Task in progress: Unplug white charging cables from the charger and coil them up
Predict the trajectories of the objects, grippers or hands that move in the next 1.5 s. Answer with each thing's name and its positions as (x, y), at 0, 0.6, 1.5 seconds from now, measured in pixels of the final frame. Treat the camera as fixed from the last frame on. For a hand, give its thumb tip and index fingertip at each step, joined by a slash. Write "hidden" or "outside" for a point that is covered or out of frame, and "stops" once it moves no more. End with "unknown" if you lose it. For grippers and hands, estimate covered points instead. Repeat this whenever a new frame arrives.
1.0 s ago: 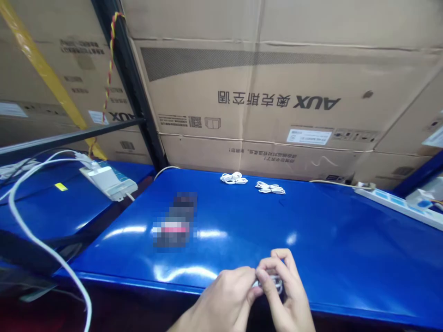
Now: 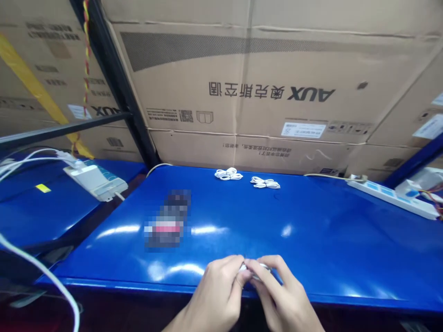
left hand: (245, 268)/(246, 290) (248, 265)/(250, 271) (247, 269)/(252, 277)

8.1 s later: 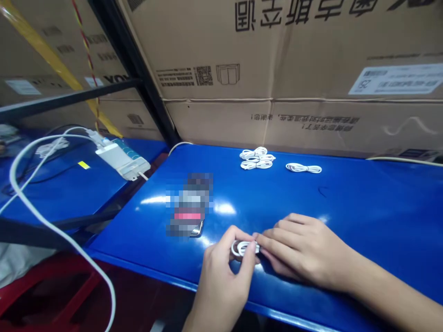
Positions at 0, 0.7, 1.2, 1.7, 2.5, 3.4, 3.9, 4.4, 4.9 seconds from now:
white charging cable: (248, 248) (252, 247) (271, 245) (256, 239) (278, 262) (281, 262) (283, 263) (293, 273) (299, 268)
black twist tie: hidden hidden (269, 245) (322, 186) (342, 191) stops
left hand: (255, 244)/(255, 253) (255, 245)/(257, 252) (252, 253)/(270, 262) (251, 249)/(254, 249) (271, 257)/(273, 250) (269, 257)/(275, 251) (259, 252)/(273, 247) (277, 268)/(280, 258) (285, 270)/(284, 263)
right hand: (264, 254)/(255, 242) (269, 245)/(258, 240) (279, 232)/(272, 235) (328, 183)/(317, 179) (288, 272)/(282, 247) (289, 283)/(283, 283) (280, 278)/(283, 275) (295, 285)/(299, 299) (299, 271)/(302, 282)

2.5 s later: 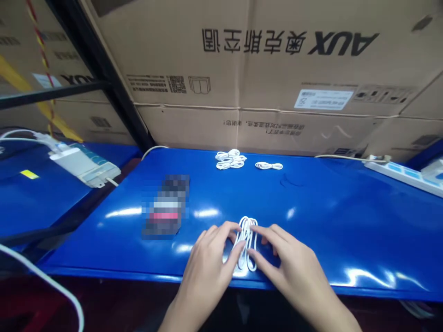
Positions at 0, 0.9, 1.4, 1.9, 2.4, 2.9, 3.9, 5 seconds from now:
white charging cable: (246, 243) (249, 243) (250, 244) (257, 250) (262, 245) (267, 245) (263, 232) (261, 249)
left hand: (240, 241)/(243, 235) (239, 240)/(244, 235) (230, 238)/(242, 232) (245, 248)/(248, 240) (251, 248)/(251, 244) (253, 248)/(256, 244) (245, 231)/(254, 234) (246, 239)/(253, 235)
right hand: (254, 249)/(250, 232) (254, 257)/(251, 260) (248, 256)/(251, 253) (258, 258)/(262, 268) (262, 246)/(264, 255) (264, 240)/(272, 252) (288, 238)/(272, 240) (281, 251)/(272, 251)

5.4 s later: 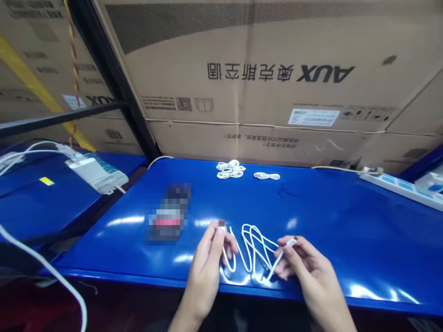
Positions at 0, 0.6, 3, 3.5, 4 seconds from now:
white charging cable: (255, 252) (250, 247) (268, 256) (274, 242) (278, 247)
left hand: (226, 227)/(233, 245) (247, 250)/(262, 256) (94, 177)/(88, 174) (104, 172)/(80, 178) (142, 149)/(140, 154)
right hand: (284, 243)/(276, 245) (266, 260)/(256, 262) unknown

